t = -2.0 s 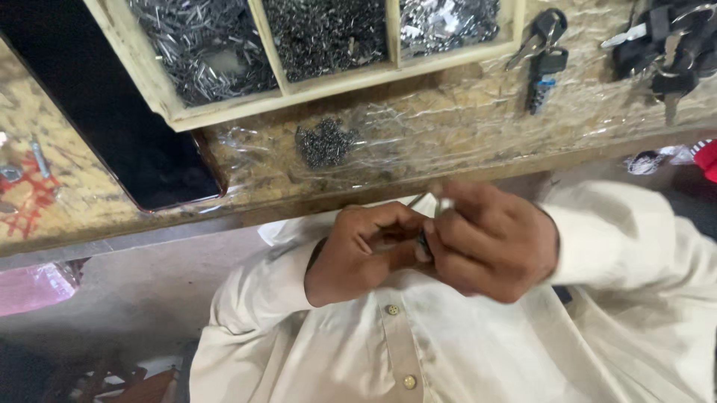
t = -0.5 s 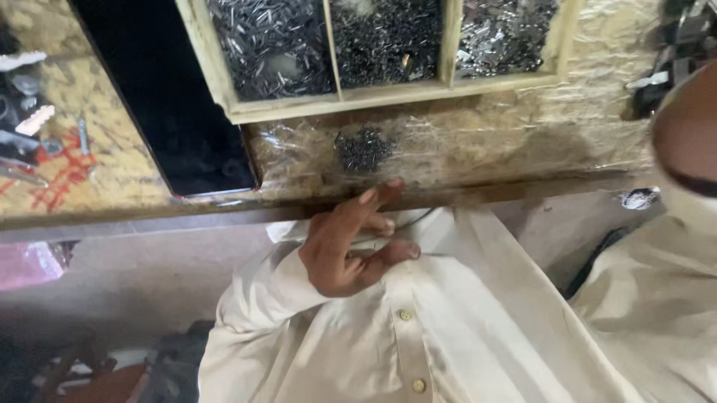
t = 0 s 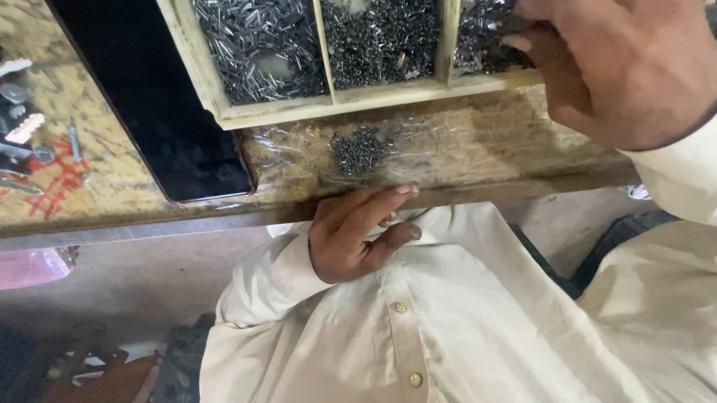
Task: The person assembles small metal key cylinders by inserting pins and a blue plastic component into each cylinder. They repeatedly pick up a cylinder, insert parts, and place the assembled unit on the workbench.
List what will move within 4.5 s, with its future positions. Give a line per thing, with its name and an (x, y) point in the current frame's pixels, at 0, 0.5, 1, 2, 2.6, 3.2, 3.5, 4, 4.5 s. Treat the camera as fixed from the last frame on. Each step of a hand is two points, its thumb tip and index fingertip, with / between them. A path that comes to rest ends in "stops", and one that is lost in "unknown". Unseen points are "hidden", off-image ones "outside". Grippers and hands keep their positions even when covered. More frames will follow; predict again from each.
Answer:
small metal shutter plate: hidden hidden hidden (390, 236) (417, 229) (394, 237) (395, 231) (391, 241) (400, 231)
left hand: (418, 232)/(401, 190) (418, 232)/(404, 190) (417, 284)/(414, 270) (389, 233)/(392, 221) (406, 235)/(402, 229) (394, 238)/(397, 227) (388, 228)/(389, 220) (384, 239)/(386, 230) (395, 232)/(400, 227)
right hand: (539, 55)/(532, 39) (543, 61)/(534, 44) (450, 276)/(446, 257) (465, 233)/(454, 232) (437, 234)/(439, 223) (432, 217)/(450, 192) (432, 205)/(431, 173) (436, 200)/(437, 196) (424, 224)/(431, 230)

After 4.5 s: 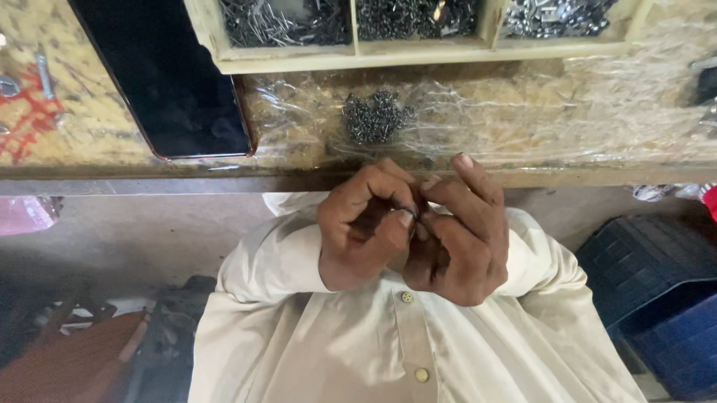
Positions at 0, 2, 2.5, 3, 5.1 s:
metal lock cylinder: hidden hidden (428, 207) (431, 224) hidden
small metal shutter plate: (410, 213) (426, 191) (396, 232) (406, 221) hidden
left hand: (404, 212)/(410, 208) (411, 193)/(417, 183) (388, 230)/(395, 226) (400, 224)/(401, 217) (425, 211)/(432, 206)
right hand: (436, 207)/(444, 214) outside (459, 205)/(459, 186) (446, 226)/(439, 205) unknown

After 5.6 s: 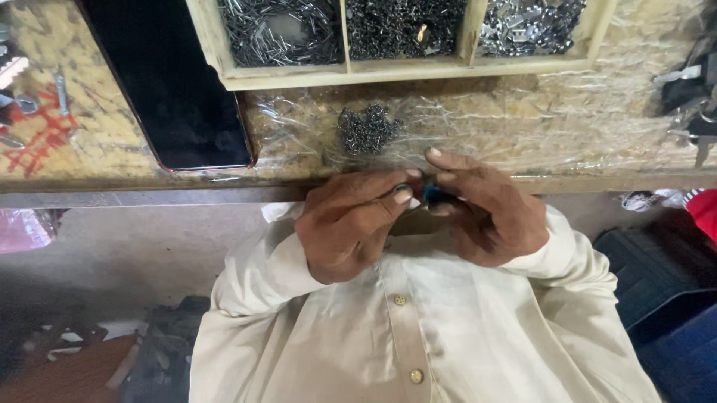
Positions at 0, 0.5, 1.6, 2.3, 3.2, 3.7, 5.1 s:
metal lock cylinder: (403, 193) hidden (407, 244) (397, 245) (395, 217) hidden (632, 98)
blue cylinder cap: (432, 195) (414, 214) (428, 246) (413, 248) (402, 213) hidden hidden
black-headed keys on a ring: hidden hidden hidden (545, 119) (443, 228) (440, 221) (656, 118)
left hand: (398, 203)/(398, 198) (383, 204)/(396, 200) (411, 253)/(425, 229) (407, 256)/(415, 228) (401, 218)/(404, 196) (397, 227)/(404, 204) (406, 236)/(383, 181)
right hand: (452, 202)/(461, 171) (424, 229)/(444, 198) unknown

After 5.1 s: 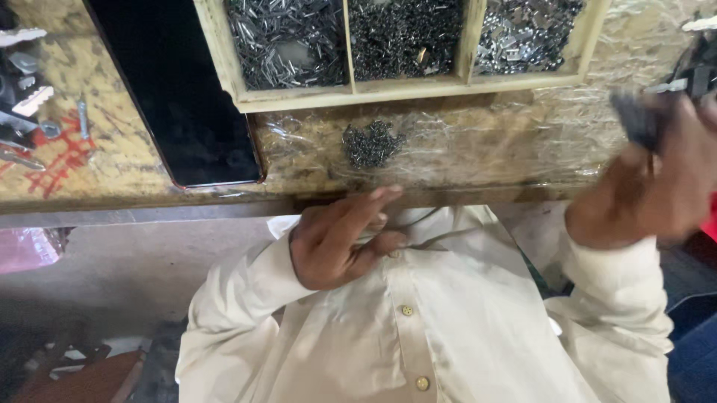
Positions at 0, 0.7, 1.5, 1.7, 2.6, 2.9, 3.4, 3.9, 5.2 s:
black-headed keys on a ring: (648, 125) (637, 97) (624, 66) stops
small metal shutter plate: hidden hidden (400, 245) (396, 233) (417, 226) (419, 229) (409, 208) (396, 201) (414, 208)
left hand: (410, 246)/(387, 193) (426, 239)/(423, 203) (394, 257)/(385, 243) (394, 237)/(376, 227) (411, 232)/(408, 224) (413, 234)/(410, 224) (407, 212)/(403, 198) (393, 206)/(394, 196) (406, 211)/(408, 206)
right hand: (579, 146)/(617, 106) (570, 81)/(570, 72) (433, 150)/(439, 141) (439, 146)/(443, 141) (451, 226)/(441, 215) (432, 223)/(431, 213) (381, 81)/(355, 57) (397, 102)/(381, 98) (436, 202)/(443, 195)

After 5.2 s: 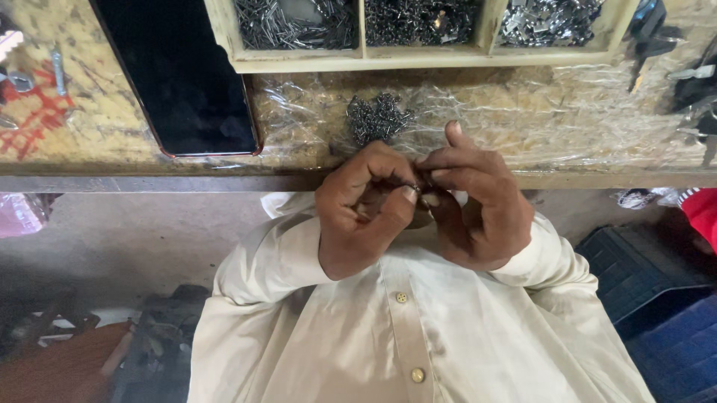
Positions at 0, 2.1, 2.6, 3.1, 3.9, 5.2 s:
ribbed metal lock cylinder: hidden hidden (418, 64) (513, 82) hidden hidden
small metal shutter plate: (416, 189) (433, 154) (423, 162) (408, 155) (433, 156) (399, 190)
left hand: (407, 192)/(409, 187) (423, 160)/(426, 150) (412, 166)/(417, 156) (403, 153)/(409, 149) (429, 159)/(433, 151) (395, 199)/(401, 192)

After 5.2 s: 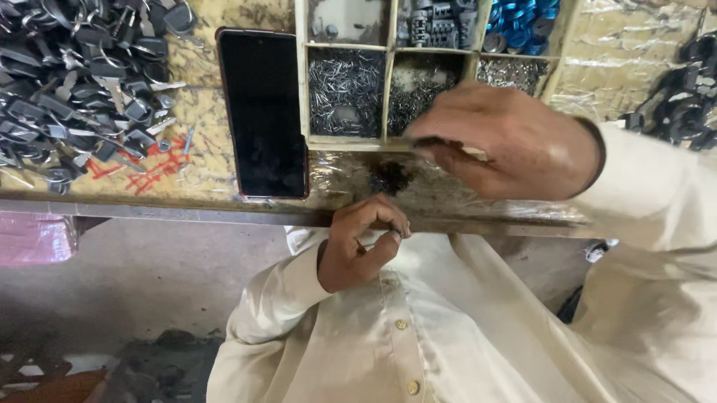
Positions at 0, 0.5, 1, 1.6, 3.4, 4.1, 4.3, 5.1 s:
black-headed keys on a ring: (554, 155) (554, 155) (554, 155) (554, 155) (554, 155) (554, 155) (554, 155) (551, 178)
metal lock cylinder: hidden hidden hidden (419, 252) hidden (413, 250) (409, 255) (397, 271)
blue cylinder cap: hidden hidden hidden hidden hidden (421, 249) (416, 255) (405, 274)
small metal shutter plate: (398, 233) (403, 244) (400, 249) (399, 259) hidden hidden hidden hidden
left hand: (394, 240)/(399, 234) (398, 246)/(400, 242) (395, 254)/(398, 249) (390, 262)/(392, 260) (405, 257)/(410, 251) (408, 250)/(409, 243) (391, 258)/(410, 241) (399, 270)/(409, 256)

